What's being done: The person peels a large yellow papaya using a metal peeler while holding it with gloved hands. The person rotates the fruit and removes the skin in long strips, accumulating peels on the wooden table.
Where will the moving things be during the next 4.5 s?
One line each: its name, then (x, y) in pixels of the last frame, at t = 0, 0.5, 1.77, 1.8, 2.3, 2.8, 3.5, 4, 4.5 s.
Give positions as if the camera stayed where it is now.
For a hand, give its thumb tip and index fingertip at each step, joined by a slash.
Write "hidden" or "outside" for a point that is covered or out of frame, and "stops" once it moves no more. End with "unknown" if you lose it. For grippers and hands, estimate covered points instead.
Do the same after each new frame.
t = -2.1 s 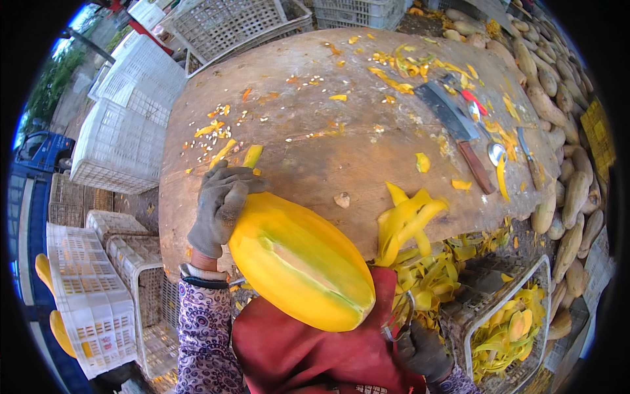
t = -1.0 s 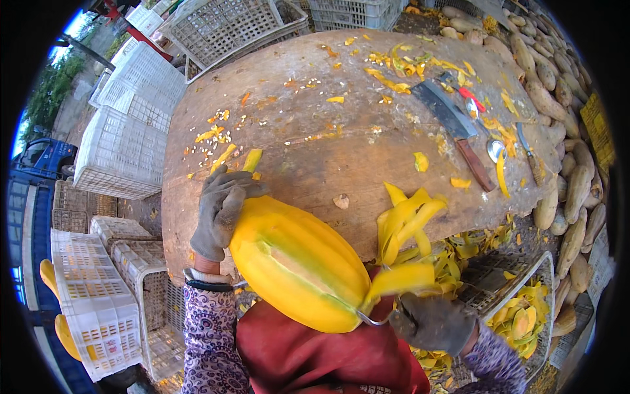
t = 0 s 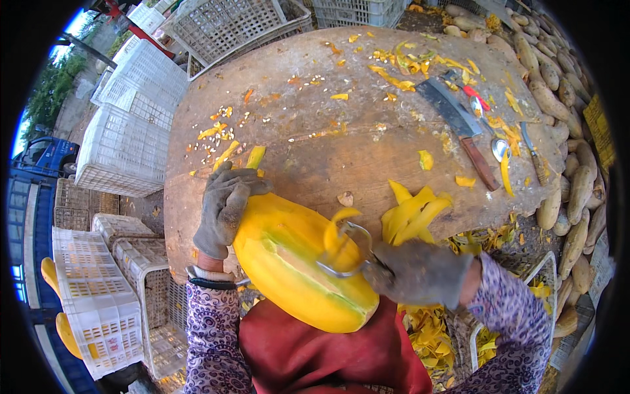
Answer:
metal peeler: (346, 252) (382, 308) (394, 304) (399, 308) (296, 209) (397, 296) (297, 234) (406, 301) (331, 216)
left hand: (246, 190)/(264, 190) (245, 192)/(263, 190) (256, 187)/(272, 188) stops
right hand: (363, 272)/(371, 262) (387, 329)/(394, 326) (403, 317)/(415, 304) (406, 320)/(417, 308) (324, 229)/(340, 212) (407, 313)/(425, 307) (321, 256)/(338, 240) (405, 322)/(413, 310) (360, 243)/(375, 236)

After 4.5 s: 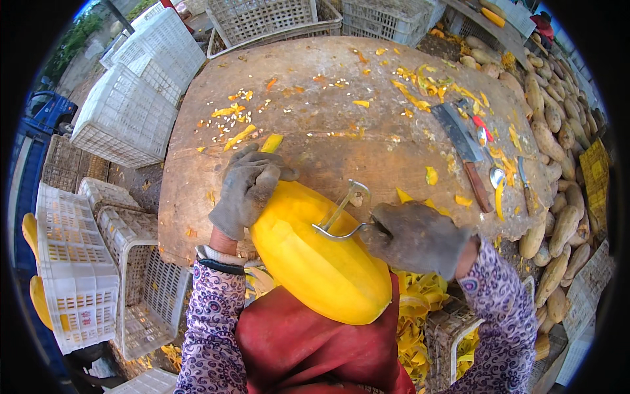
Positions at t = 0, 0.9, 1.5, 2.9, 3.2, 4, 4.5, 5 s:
large yellow papaya: (315, 249) (313, 238) (319, 239) (321, 239) (321, 239) (315, 250) (305, 262) (299, 257)
metal peeler: (345, 212) (332, 226) (425, 268) (337, 221) (415, 286) (385, 308) (390, 311) (376, 266)
left hand: (277, 173)/(289, 177) (293, 174)/(293, 174) (298, 170)/(292, 176) (298, 171)/(295, 173) (295, 171)/(293, 171) (264, 172)/(278, 174) (246, 205)/(254, 192) (233, 197)/(251, 191)
right hand: (369, 241)/(383, 237) (362, 252)/(387, 248) (419, 289)/(428, 284) (364, 242)/(382, 235) (415, 304)/(435, 304) (379, 324)/(385, 325) (382, 330)/(382, 333) (373, 285)/(367, 296)

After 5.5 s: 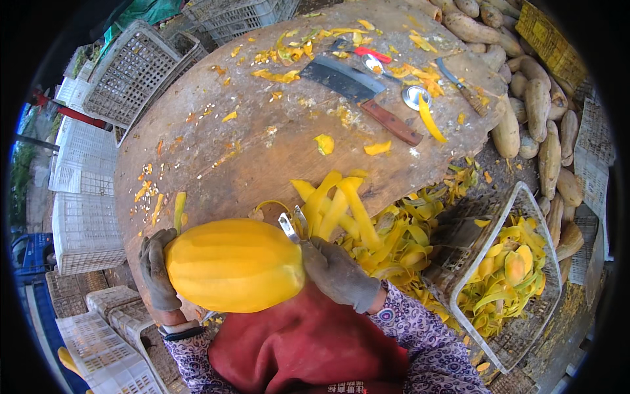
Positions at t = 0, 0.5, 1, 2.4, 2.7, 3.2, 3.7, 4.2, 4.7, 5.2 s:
large yellow papaya: (234, 266) (209, 273) (224, 283) (223, 300) (225, 299) (224, 300) (226, 300) (232, 304) stops
metal peeler: (295, 227) (244, 227) (258, 235) (288, 293) (319, 309) (344, 306) (283, 281) (324, 310) (313, 291) (344, 295)
left hand: (160, 247)/(169, 238) (164, 283)/(149, 262) (181, 262)/(194, 242) (205, 311)/(195, 260) (207, 312)/(195, 261) (211, 313)/(198, 260) (208, 316)/(195, 263) (205, 316)/(196, 268) stops
right hand: (297, 253)/(296, 261) (258, 248)/(259, 243) (273, 256)/(271, 247) (314, 310)/(330, 306) (328, 329)/(341, 322) (351, 318)/(350, 326) (311, 298)/(325, 289) (336, 332)/(329, 324) (330, 314)/(338, 303) (352, 316)/(350, 305)

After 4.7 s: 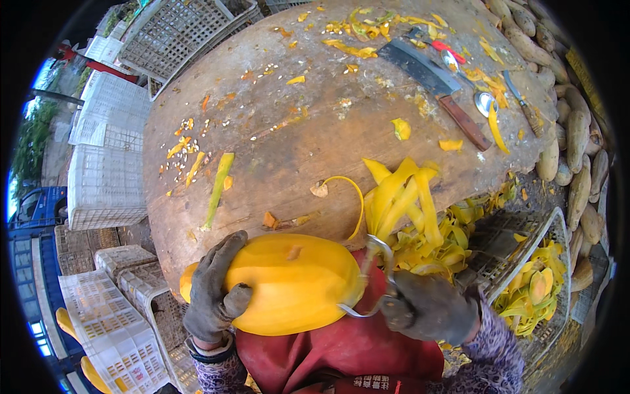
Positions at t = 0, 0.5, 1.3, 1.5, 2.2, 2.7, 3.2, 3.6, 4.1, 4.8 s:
large yellow papaya: (280, 284) (280, 283) (262, 236) (262, 225) (249, 224) (255, 236) (264, 230) (265, 223) stops
metal peeler: (370, 279) (391, 286) (335, 207) (335, 198) (333, 171) (344, 214) (359, 229) (352, 238) (371, 225) (362, 240)
left hand: (253, 295)/(238, 240) (250, 294)/(238, 240) (241, 243)/(232, 194) (232, 212)/(238, 182) (260, 207)/(239, 174) (293, 247)/(259, 190) (295, 223)/(283, 180) (287, 198)/(279, 168) stops
right hand: (384, 305)/(394, 294) (396, 309)/(395, 297) (338, 231)/(334, 247) (344, 212)/(336, 229) (335, 192)/(320, 187) (355, 240)/(360, 240) (372, 258)/(382, 250) (368, 259)/(381, 248) (382, 249)/(387, 225) (379, 257)/(378, 229)

